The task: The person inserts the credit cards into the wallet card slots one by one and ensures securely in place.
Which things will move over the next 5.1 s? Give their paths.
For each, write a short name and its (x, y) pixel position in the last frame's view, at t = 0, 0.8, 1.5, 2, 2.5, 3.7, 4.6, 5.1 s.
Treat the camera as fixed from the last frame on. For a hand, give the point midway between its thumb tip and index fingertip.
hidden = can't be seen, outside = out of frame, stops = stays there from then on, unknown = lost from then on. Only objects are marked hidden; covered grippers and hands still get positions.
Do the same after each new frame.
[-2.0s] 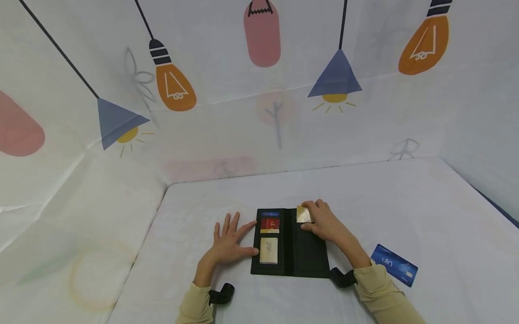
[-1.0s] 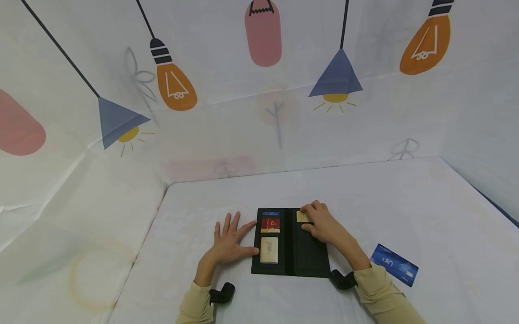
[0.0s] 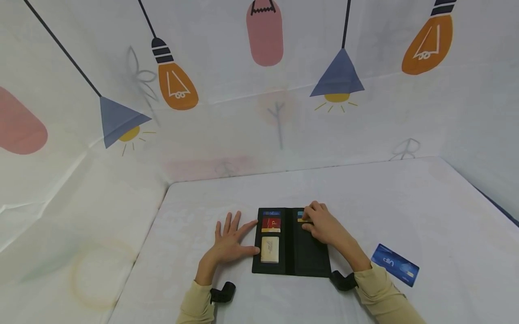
blue VIP credit card: (396, 265) (396, 265) (396, 265) (396, 265) (396, 256) (398, 244) (374, 227) (346, 221)
right hand: (306, 226) (311, 231) (352, 245) (384, 255) (387, 256) (393, 233) (374, 218) (346, 212)

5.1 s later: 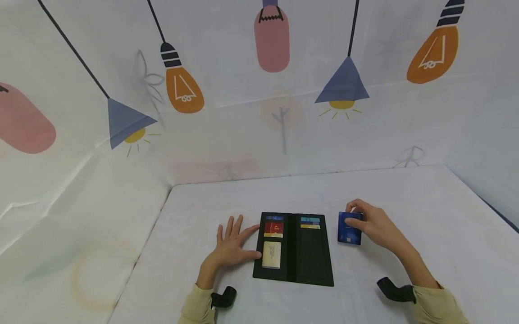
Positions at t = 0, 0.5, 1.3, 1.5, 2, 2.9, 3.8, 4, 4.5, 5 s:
blue VIP credit card: (349, 228) (330, 219) (314, 220) stops
right hand: (350, 219) (331, 211) (313, 215) (311, 216) (312, 220) (314, 214) stops

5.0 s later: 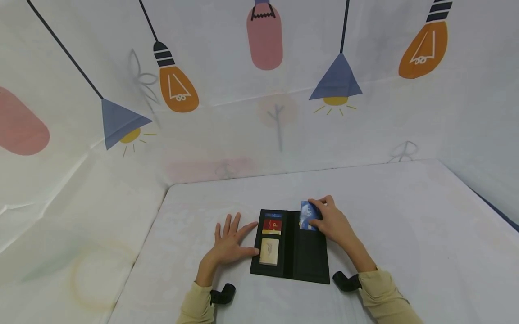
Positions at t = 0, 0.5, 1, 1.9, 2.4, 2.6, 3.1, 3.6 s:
blue VIP credit card: (310, 216) (309, 216) (309, 216) (308, 216) (309, 219) (309, 220) (308, 223) (307, 226)
right hand: (312, 213) (310, 212) (310, 211) (312, 211) (312, 216) (310, 220) (306, 230) (307, 234)

